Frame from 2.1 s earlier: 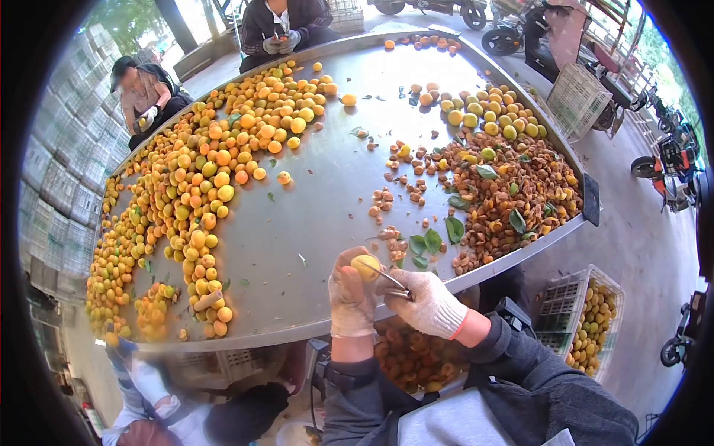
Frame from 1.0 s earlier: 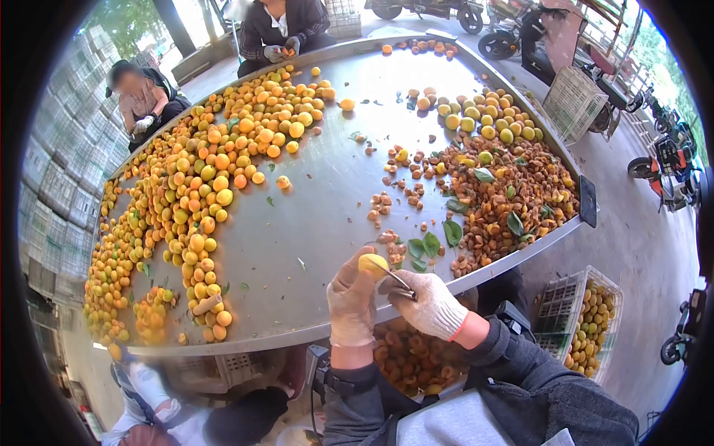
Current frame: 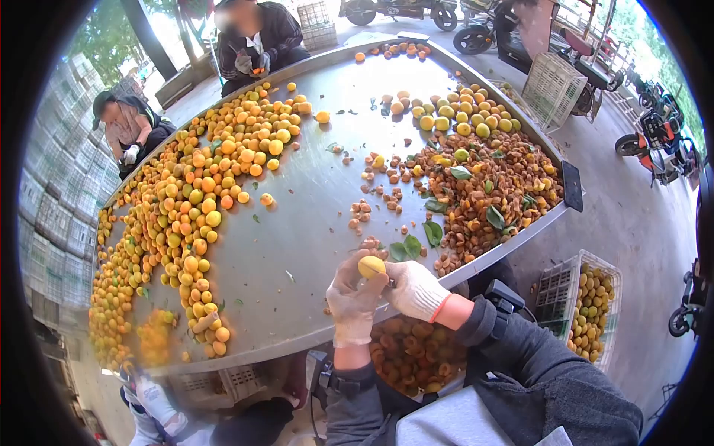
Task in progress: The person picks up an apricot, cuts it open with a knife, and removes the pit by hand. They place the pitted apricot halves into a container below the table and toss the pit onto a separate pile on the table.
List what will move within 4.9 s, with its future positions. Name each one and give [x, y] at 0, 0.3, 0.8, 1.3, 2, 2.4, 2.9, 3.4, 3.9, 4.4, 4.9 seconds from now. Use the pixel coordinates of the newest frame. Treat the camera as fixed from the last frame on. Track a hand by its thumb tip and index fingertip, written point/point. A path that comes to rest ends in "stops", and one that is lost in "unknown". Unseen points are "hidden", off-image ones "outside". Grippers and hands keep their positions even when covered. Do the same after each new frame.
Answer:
red-handled knife: [390, 280] [371, 271] [385, 244] [404, 274] [391, 204] [416, 200] [354, 251] [362, 269] [408, 209] [497, 218] [527, 219]
yellow-orange apricot: [371, 268] [372, 271] [379, 260] [343, 271] [340, 269] [339, 269] [336, 265] [348, 269] [362, 277] hidden hidden
left hand: [385, 272]/[367, 251] [381, 279]/[365, 259] [383, 270]/[367, 248] [322, 264]/[339, 248] [337, 266]/[349, 259] [327, 264]/[339, 255] [330, 262]/[328, 251] [336, 264]/[343, 254] [357, 273]/[364, 260] [316, 316]/[301, 307] [358, 261]/[332, 238]
right hand: [381, 285]/[375, 278] [377, 302]/[374, 306] [379, 269]/[382, 248] [393, 277]/[386, 270] [355, 224]/[348, 217] [379, 207]/[378, 195] [358, 252]/[361, 242] [367, 277]/[352, 266] [389, 238]/[386, 231] [473, 223]/[467, 216] [507, 225]/[504, 218]

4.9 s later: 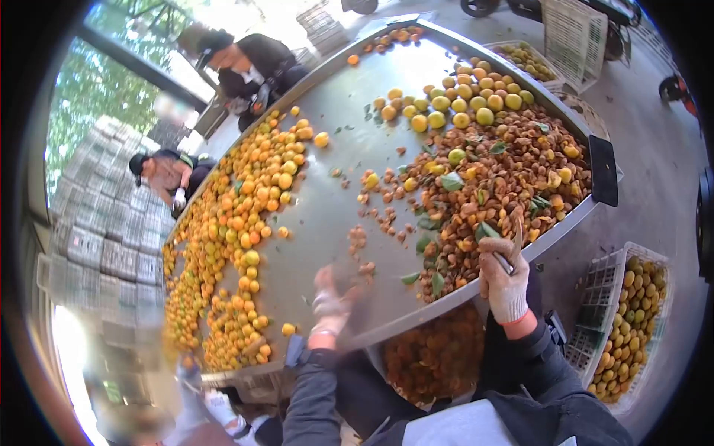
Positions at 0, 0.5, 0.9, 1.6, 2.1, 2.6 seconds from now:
red-handled knife: [514, 245] [499, 265] [496, 267] [407, 295] [360, 306] [356, 279]
left hand: [353, 287]/[329, 268] [448, 173]/[431, 156] [411, 224]/[402, 207] [407, 281]/[405, 263] [351, 290]/[366, 283] [356, 282]/[371, 279]
right hand: [485, 256]/[483, 246] [473, 272]/[473, 257] [475, 271]/[475, 257] [427, 285]/[423, 273] [488, 86]/[493, 85] [489, 82]/[507, 81]

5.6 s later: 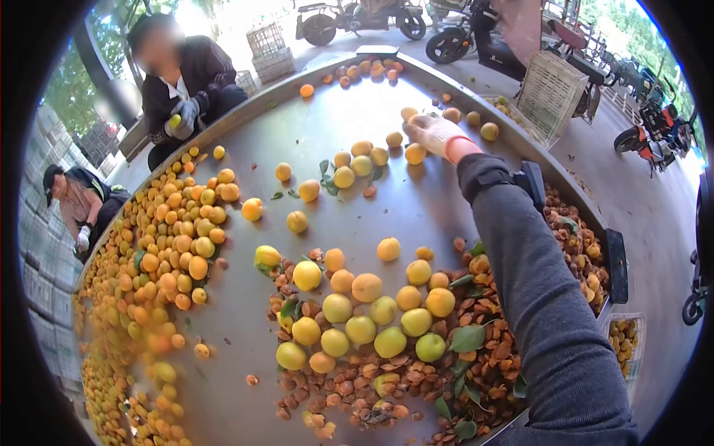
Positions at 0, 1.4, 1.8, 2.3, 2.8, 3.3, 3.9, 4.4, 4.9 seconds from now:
green apricot: [431, 347] [433, 350] [420, 383] [420, 383] [420, 383] hidden hidden hidden hidden
left hand: outside/[344, 445] outside outside outside outside outside outside outside outside
right hand: [404, 137]/[407, 125] [382, 323]/[384, 306] outside [380, 433]/[370, 412] [407, 388]/[397, 362] [408, 387]/[385, 366] [247, 433]/[235, 410] [262, 429]/[242, 411] outside

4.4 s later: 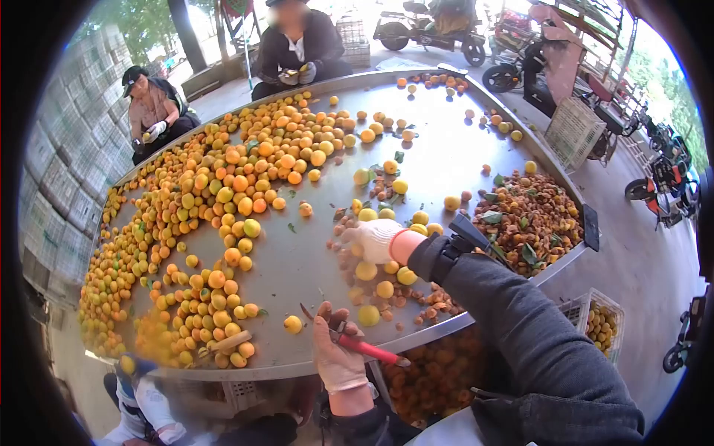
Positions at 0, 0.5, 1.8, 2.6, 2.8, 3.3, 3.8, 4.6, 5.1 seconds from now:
red-handled knife: [351, 341] [427, 324] [530, 252] [525, 240] [518, 243] [491, 286] [492, 282] [481, 300] [492, 299]
yellow-green apricot: [368, 316] [368, 316] [368, 316] [442, 275] [455, 287] [439, 289] [444, 291] [465, 291] [481, 284]
left hand: [314, 318]/[325, 306] [392, 305]/[397, 290] [411, 225]/[401, 219] [454, 284]/[450, 263] [469, 292]/[465, 262] [446, 281]/[458, 269] [464, 290]/[447, 271] [486, 292]/[467, 274] [508, 285]/[482, 264]
right hand: [362, 249]/[348, 236] [453, 330]/[431, 314] [536, 235]/[523, 233] [525, 249]/[516, 252] [521, 261]/[513, 262] [495, 305]/[492, 294] [495, 302]/[487, 290] [485, 315]/[478, 306] [489, 299]/[485, 297]

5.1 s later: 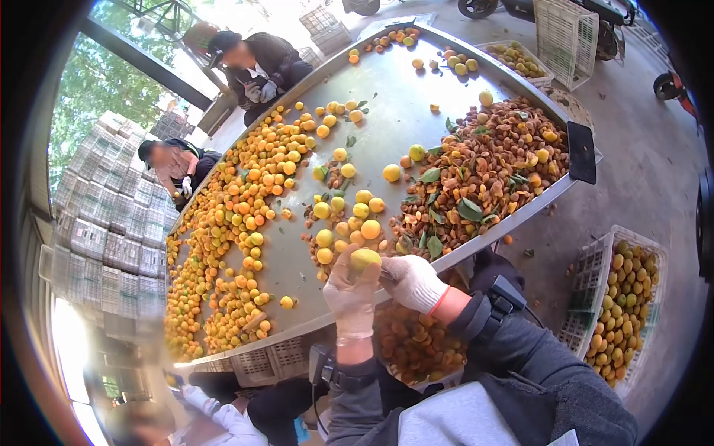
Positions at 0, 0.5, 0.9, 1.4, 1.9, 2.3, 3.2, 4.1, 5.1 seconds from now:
red-handled knife: [385, 274] [385, 270] [381, 269] [376, 258] [370, 247] [365, 251] [369, 260] [360, 240] [356, 281]
yellow-green apricot: [365, 262] [365, 259] [365, 256] [359, 248] [363, 250] [353, 249] [331, 265] [351, 261] [324, 267]
left hand: [379, 263]/[355, 246] [383, 267]/[360, 243] [377, 258]/[360, 240] [376, 249]/[353, 228] [381, 255]/[356, 229] [368, 247]/[351, 235] [330, 266]/[323, 254] [358, 269]/[341, 251] [301, 263]/[322, 248]
right hand: [377, 275]/[378, 273] [380, 276]/[375, 271] [376, 273]/[370, 266] [374, 260]/[373, 259] [372, 271]/[370, 270] [367, 268]/[366, 266] [356, 271]/[350, 265] [349, 262]/[351, 252] [360, 291]/[353, 290]

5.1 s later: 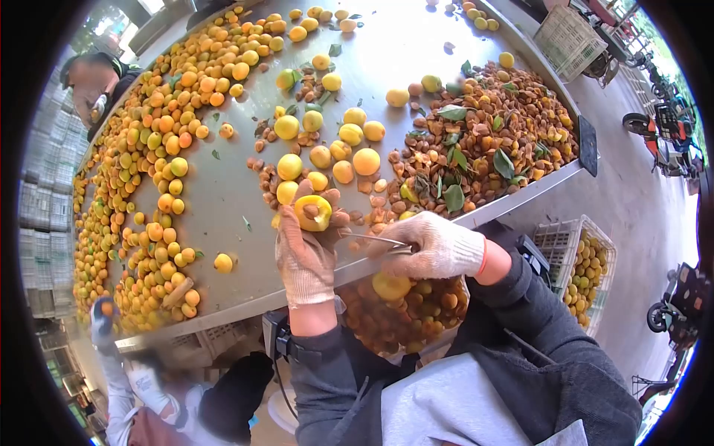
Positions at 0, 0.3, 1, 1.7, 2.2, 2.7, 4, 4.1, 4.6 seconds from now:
red-handled knife: [382, 240] [464, 115] [343, 137] [345, 114] [333, 110] [273, 131] [323, 205] [324, 208] [509, 115]
yellow-green apricot: [312, 213] [333, 225] [340, 234] [337, 240] hidden hidden hidden hidden [366, 264]
left hand: [278, 205]/[308, 181] [305, 207]/[331, 193] [323, 207]/[340, 209] [339, 219]/[335, 201] [339, 225]/[313, 200] [310, 214]/[335, 211] [270, 218]/[276, 193] [244, 222]/[263, 195] [335, 229]/[361, 217]
right hand: [389, 256]/[376, 255] [408, 127]/[396, 104] [293, 161]/[280, 146] [314, 136]/[300, 123] [282, 149]/[267, 136] [255, 199]/[236, 191] [297, 240]/[295, 217] [304, 243]/[300, 226] [482, 113]/[479, 98]

